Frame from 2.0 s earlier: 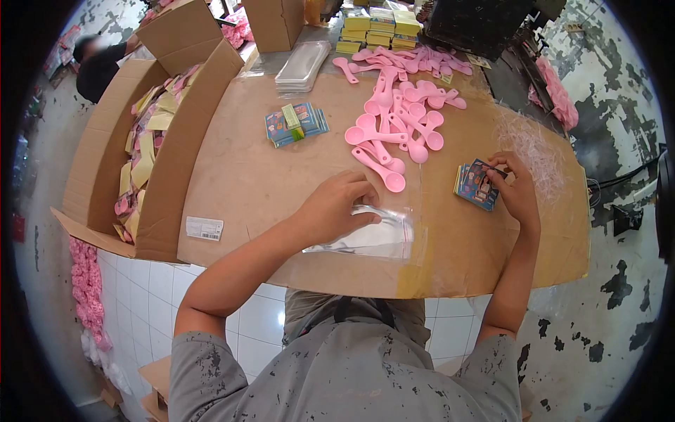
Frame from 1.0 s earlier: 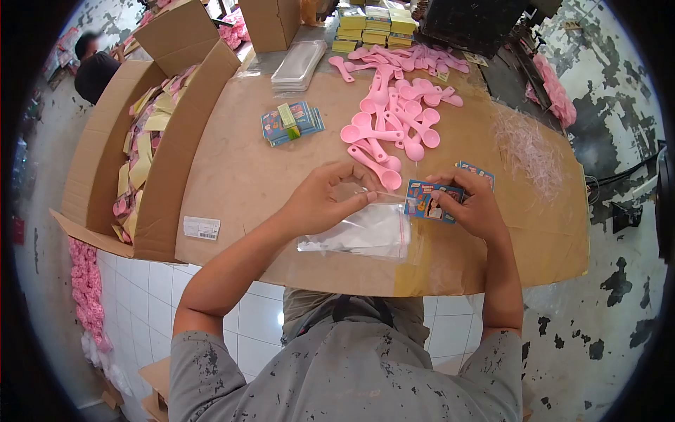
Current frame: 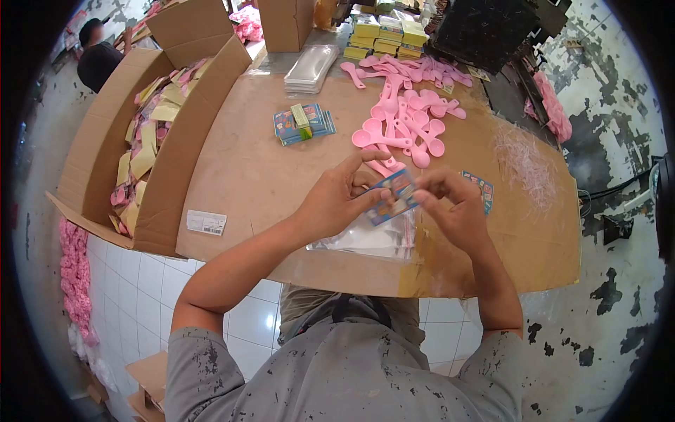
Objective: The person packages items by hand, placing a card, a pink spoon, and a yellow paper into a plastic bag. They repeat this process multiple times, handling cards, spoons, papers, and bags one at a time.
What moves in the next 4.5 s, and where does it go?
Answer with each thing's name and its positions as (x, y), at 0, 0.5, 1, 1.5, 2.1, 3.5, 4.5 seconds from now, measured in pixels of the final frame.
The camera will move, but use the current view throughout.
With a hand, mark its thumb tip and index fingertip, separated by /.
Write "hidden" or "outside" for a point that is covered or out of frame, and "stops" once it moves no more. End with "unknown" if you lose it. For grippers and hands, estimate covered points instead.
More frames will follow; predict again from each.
blue printed card with yellow back: (392, 196) (367, 199) (372, 205) (374, 218) (358, 235) (369, 254) (383, 232)
clear plastic bag: (369, 214) (357, 210) (361, 215) (365, 223) (368, 226) (378, 241) (386, 221)
pink plastic spoon: (382, 169) (386, 163) (426, 162) (417, 172) (396, 193) hidden (382, 200)
left hand: (390, 194)/(389, 160) (375, 171)/(374, 144) (383, 190)/(384, 156) (390, 197)/(399, 176) (390, 192)/(401, 183) (385, 211)/(397, 174) (384, 184)/(397, 172)
right hand: (418, 195)/(417, 185) (396, 182)/(399, 174) (430, 164)/(436, 131) (424, 169)/(436, 126) (431, 175)/(420, 166) (403, 183)/(404, 166) (523, 195)/(526, 176)

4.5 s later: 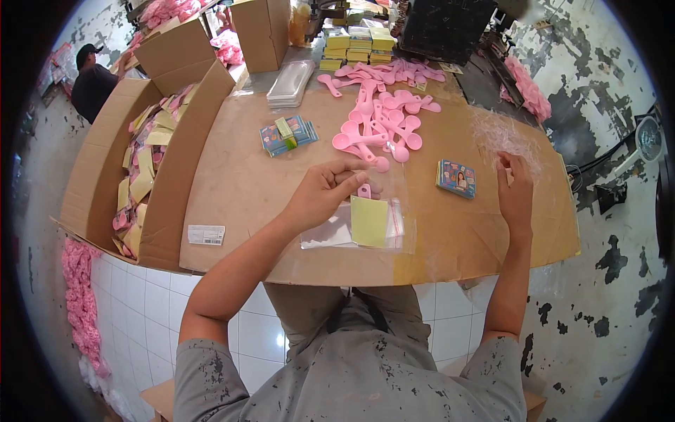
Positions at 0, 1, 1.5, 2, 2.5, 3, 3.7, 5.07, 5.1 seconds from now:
blue printed card with yellow back: (369, 222) (375, 219) (381, 209) (378, 203) (382, 204) (383, 205) (384, 194) hidden hidden
clear plastic bag: (370, 211) (378, 207) (382, 197) (379, 196) (381, 197) (383, 200) (383, 189) hidden hidden
pink plastic spoon: (365, 193) (377, 189) (377, 180) (376, 176) (378, 176) (380, 178) (379, 166) hidden hidden
blue printed card with yellow back: (458, 177) (458, 177) (458, 177) (458, 177) (458, 177) (458, 177) (458, 177) (440, 166) (438, 166)
clear plastic bag: (332, 228) (332, 228) (332, 228) (332, 228) (332, 228) (332, 228) (332, 228) (383, 173) (383, 172)
stack of clear plastic bags: (348, 227) (348, 227) (348, 227) (348, 227) (348, 227) (348, 227) (348, 227) (382, 175) (381, 174)
stack of blue printed cards: (457, 178) (457, 178) (457, 178) (457, 178) (457, 178) (457, 178) (457, 178) (443, 163) (441, 163)
left hand: (363, 177)/(375, 166) (375, 180)/(381, 176) (374, 165)/(384, 170) (371, 169)/(379, 168) (373, 172)/(380, 165) (370, 170)/(380, 169) (372, 167)/(376, 151) (378, 191)/(390, 151) (379, 190)/(390, 150)
right hand: (502, 172)/(502, 154) (529, 163)/(523, 155) (504, 137)/(498, 133) (397, 180)/(391, 165) (398, 178)/(392, 172) (402, 180)/(395, 175) (399, 189)/(390, 164) (445, 184)/(434, 149) (442, 183)/(432, 149)

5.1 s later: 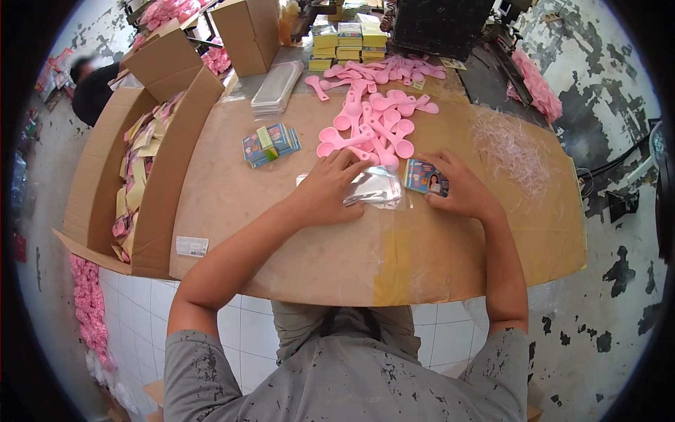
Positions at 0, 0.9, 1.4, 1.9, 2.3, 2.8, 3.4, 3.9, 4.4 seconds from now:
blue printed card with yellow back: (428, 177) (414, 178) (391, 198) (351, 213) (347, 209) (351, 215) (336, 231) (349, 227) (347, 243)
clear plastic bag: (364, 186) (342, 213) (344, 226) (344, 221) (343, 217) (344, 223) (338, 230) (354, 219) (350, 239)
pink plastic spoon: (393, 138) (393, 138) (393, 138) (393, 138) (390, 136) (394, 167) (352, 235) (349, 249) (346, 263)
stack of clear plastic bags: (362, 188) (292, 202) stops
stack of blue printed cards: (426, 178) (399, 172) stops
left hand: (360, 205)/(372, 161) (359, 184)/(356, 169) (370, 203)/(372, 182) (368, 200)/(373, 179) (364, 188)/(369, 175) (367, 194)/(375, 183) (368, 204)/(382, 191) (364, 208)/(380, 181) (368, 216)/(372, 178)
right hand: (433, 197)/(422, 158) (421, 177)/(424, 165) (402, 194)/(400, 173) (391, 199)/(385, 191) (388, 134)/(386, 121) (394, 162)/(407, 122) (383, 193)/(376, 179) (388, 187)/(385, 173) (377, 185)/(373, 169)

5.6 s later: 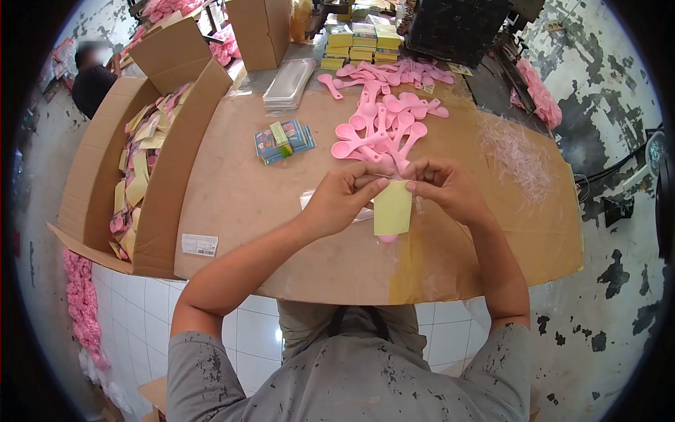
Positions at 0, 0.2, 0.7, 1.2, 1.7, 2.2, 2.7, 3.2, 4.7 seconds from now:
blue printed card with yellow back: (392, 208) (392, 205) (399, 207) (399, 206) (398, 186) (170, 96) hidden hidden hidden
clear plastic bag: (391, 212) (391, 209) (399, 210) (399, 210) (398, 190) (170, 96) hidden hidden hidden
pink plastic spoon: (387, 237) (386, 235) (394, 235) (395, 236) (398, 219) hidden hidden hidden hidden
blue printed card with yellow back: (432, 178) (432, 178) (432, 178) (432, 178) (432, 178) (432, 178) (443, 174) (400, 205) (379, 209)
clear plastic bag: (315, 202) (315, 202) (315, 202) (315, 202) (315, 202) (315, 202) (370, 195) (369, 195) (367, 218)
left hand: (386, 183)/(392, 174) (384, 183)/(390, 175) (381, 182)/(395, 177) (384, 189)/(395, 177) (388, 188)/(392, 178) (335, 131)/(335, 120) (369, 188)/(373, 171) (370, 175)/(367, 169) (385, 200)/(388, 169)
right hand: (410, 185)/(402, 176) (412, 183)/(405, 176) (421, 187)/(413, 183) (414, 189)/(410, 169) (419, 190)/(413, 166) (450, 170)/(450, 153) (454, 175)/(457, 167) (406, 210)/(402, 202) (405, 184)/(402, 174)

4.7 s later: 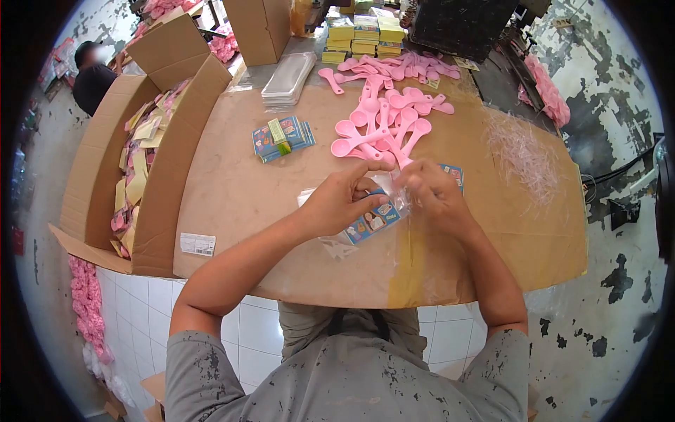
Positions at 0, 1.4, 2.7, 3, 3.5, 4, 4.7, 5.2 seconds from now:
blue printed card with yellow back: (372, 219) (354, 234) (371, 257) (371, 262) (376, 247) (386, 233) (380, 230) (390, 237)
clear plastic bag: (363, 224) (366, 221) (386, 231) (383, 243) (388, 225) (391, 214) (389, 215) (394, 219)
pink plastic spoon: (358, 141) (397, 180) hidden hidden hidden (383, 195) (389, 197) (394, 198)
left hand: (385, 201)/(389, 169) (386, 192)/(393, 183) (386, 205)/(395, 169) (385, 218)/(395, 177) (386, 200)/(399, 176) (385, 187)/(393, 165) (384, 189)/(393, 178) (387, 196)/(397, 187)
right hand: (406, 185)/(404, 174) (412, 177)/(413, 148) (415, 173)/(417, 164) (403, 184)/(404, 175) (542, 164)/(541, 147) (533, 139)/(514, 134) (542, 153)/(540, 151) (438, 171)/(431, 153)

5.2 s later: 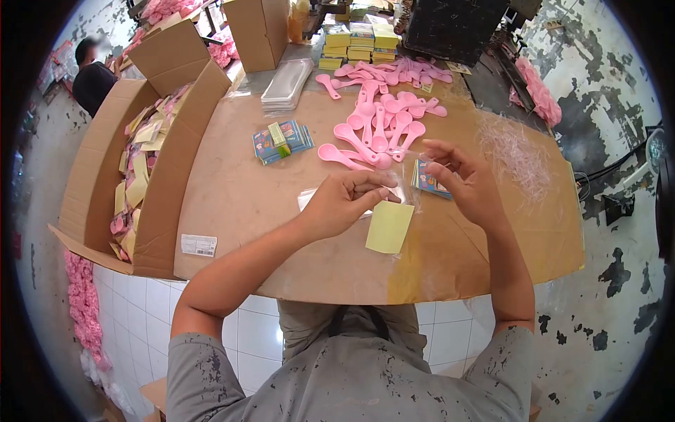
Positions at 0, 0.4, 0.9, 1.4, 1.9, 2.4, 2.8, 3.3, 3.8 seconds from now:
blue printed card with yellow back: (389, 227) (388, 228) (390, 225) (390, 221) (388, 204) (391, 210) (389, 212) (390, 195) (194, 57)
clear plastic bag: (392, 214) (390, 215) (392, 213) (391, 209) (388, 200) (391, 206) (389, 208) (390, 191) (196, 54)
pink plastic spoon: (391, 195) (391, 196) (393, 193) (389, 184) (384, 175) (393, 179) (391, 181) hidden hidden
left hand: (384, 193)/(393, 185) (385, 194)/(391, 187) (384, 192)/(391, 188) (382, 187)/(387, 184) (372, 175)/(380, 170) (375, 180)/(386, 173) (378, 183)/(386, 175) (376, 171)/(381, 151) (216, 90)/(234, 71)
right hand: (432, 168)/(425, 152) (539, 149)/(537, 136) (541, 155)/(543, 146) (476, 156)/(468, 155) (409, 178)/(403, 171) (414, 184)/(407, 182) (408, 187)/(404, 180) (405, 194)/(398, 176) (440, 164)/(438, 150)

